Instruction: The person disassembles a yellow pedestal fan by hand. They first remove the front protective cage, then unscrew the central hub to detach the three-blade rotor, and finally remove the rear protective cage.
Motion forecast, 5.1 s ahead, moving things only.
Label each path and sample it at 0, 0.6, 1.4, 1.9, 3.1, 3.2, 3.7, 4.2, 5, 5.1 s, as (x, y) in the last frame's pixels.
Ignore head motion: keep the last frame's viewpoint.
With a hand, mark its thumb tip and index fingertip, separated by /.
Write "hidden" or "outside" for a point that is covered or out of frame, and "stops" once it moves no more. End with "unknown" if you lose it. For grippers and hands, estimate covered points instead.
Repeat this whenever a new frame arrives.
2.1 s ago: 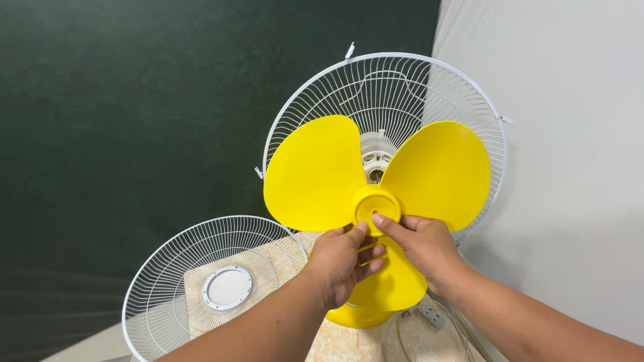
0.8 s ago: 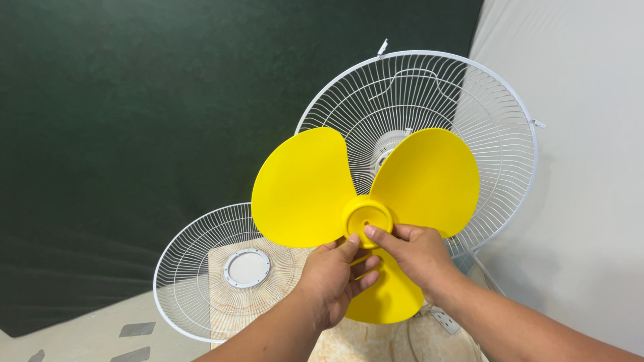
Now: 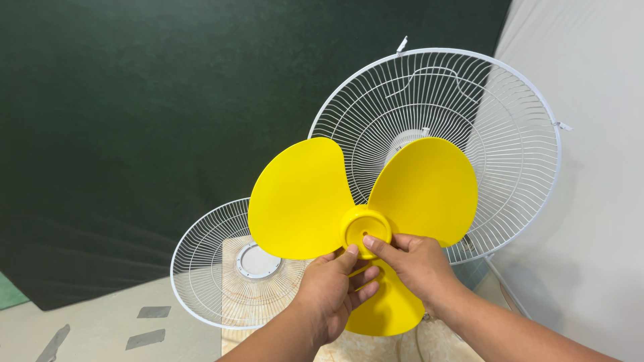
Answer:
yellow three-blade fan rotor: (365, 232) (347, 248) (314, 270) (292, 291) outside outside outside outside outside outside
left hand: (353, 248)/(362, 248) (335, 265)/(345, 265) (306, 290)/(316, 286) (285, 314)/(295, 307) outside outside outside outside outside outside
right hand: (367, 236)/(366, 249) (351, 255)/(349, 265) (321, 278)/(323, 286) (299, 301)/(302, 309) outside outside outside outside outside/(283, 320) outside/(295, 324)

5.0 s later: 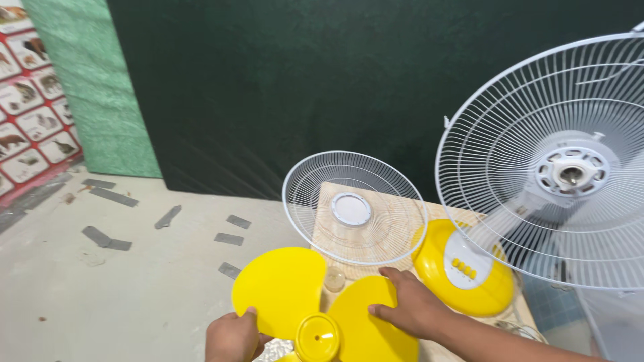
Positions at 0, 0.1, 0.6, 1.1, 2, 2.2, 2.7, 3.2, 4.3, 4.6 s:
yellow three-blade fan rotor: (317, 337) (315, 337) (311, 345) (312, 351) (333, 345) (333, 346) (336, 341) (330, 340) (328, 345) (338, 339)
left hand: (250, 307)/(255, 326) (249, 311)/(252, 332) (266, 354)/(247, 336) (262, 344)/(256, 339) (251, 354)/(238, 355) (237, 349)/(228, 350) (252, 357)/(245, 357) (269, 360)/(264, 360) (298, 346)/(292, 339) (324, 332)/(311, 313)
right hand: (374, 312)/(384, 271) (378, 318)/(391, 280) (391, 347)/(398, 324) outside/(410, 350) outside outside outside outside (367, 356)/(377, 347) (373, 349)/(387, 332)

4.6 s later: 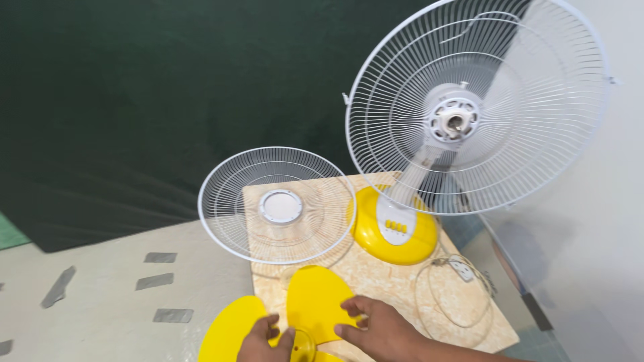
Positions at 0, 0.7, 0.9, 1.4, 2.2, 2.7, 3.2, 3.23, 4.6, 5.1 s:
white plastic guard lock nut: (455, 122) (455, 122) (455, 122) (455, 122) (455, 122) (455, 122) (442, 124) stops
left hand: (291, 333)/(273, 319) (321, 259)/(322, 264) (328, 253)/(329, 260) (363, 234)/(364, 242) (421, 123)/(423, 135) (422, 114)/(424, 122) (423, 113)/(424, 130) (424, 112)/(425, 131) (425, 112)/(436, 137) (429, 115)/(438, 140)
right hand: (341, 332)/(348, 309) (394, 232)/(394, 225) (420, 189)/(418, 188) (471, 140)/(465, 145) (481, 136)/(475, 137) (488, 137)/(477, 139) (498, 133)/(488, 135) (500, 133)/(490, 135) (591, 42)/(589, 36) (605, 7)/(575, 3)

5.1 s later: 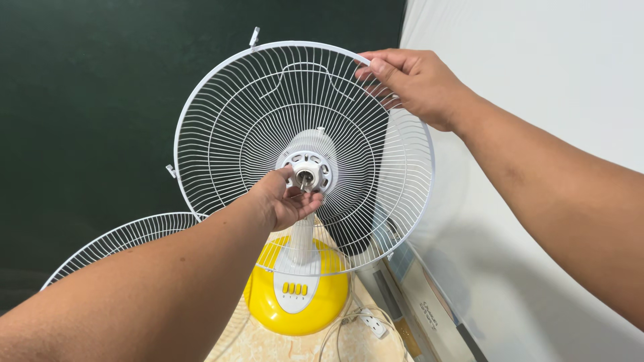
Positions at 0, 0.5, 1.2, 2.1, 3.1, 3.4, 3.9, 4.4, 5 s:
left hand: (290, 168)/(308, 190) (290, 170)/(310, 182) (290, 183)/(314, 183) (320, 166)/(285, 180) (318, 164)/(285, 187) (317, 165)/(288, 189) (316, 164)/(298, 188) (313, 160)/(287, 186) (309, 157)/(305, 183)
right hand: (372, 64)/(357, 61) (374, 65)/(360, 61) (373, 65)/(358, 65) (372, 65)/(358, 65) (372, 68)/(358, 73) stops

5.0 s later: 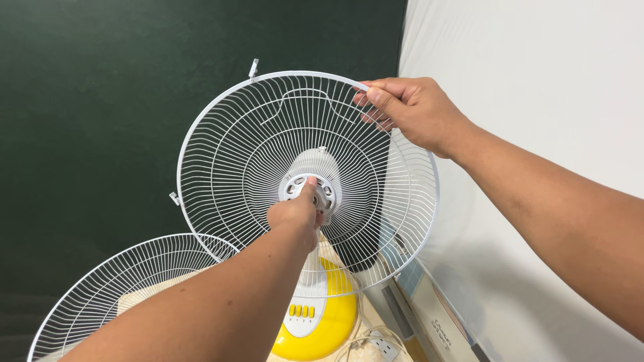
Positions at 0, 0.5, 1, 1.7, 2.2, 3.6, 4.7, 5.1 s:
left hand: (311, 178)/(307, 203) (309, 183)/(308, 206) (307, 184)/(307, 205) (301, 183)/(300, 203) (324, 197)/(293, 197) (324, 195)/(289, 196) (317, 192)/(291, 200) (320, 192)/(282, 204)

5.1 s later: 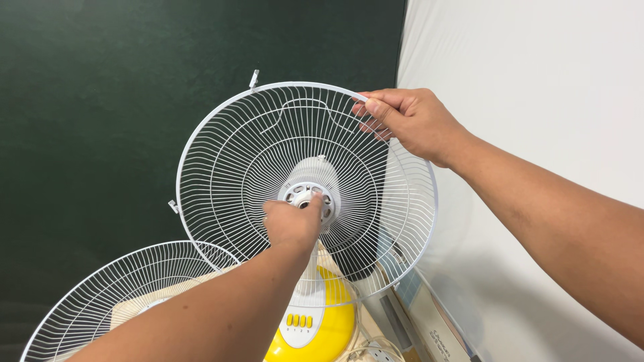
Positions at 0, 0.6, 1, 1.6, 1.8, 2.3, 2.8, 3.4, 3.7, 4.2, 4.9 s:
left hand: (320, 198)/(283, 209) (320, 200)/(286, 210) (320, 196)/(286, 213) (329, 207)/(290, 202) (328, 205)/(290, 205) (332, 197)/(287, 212) (322, 199)/(286, 206) (330, 201)/(286, 211) (325, 204)/(287, 210) (324, 195)/(295, 214) (327, 208)/(291, 203)

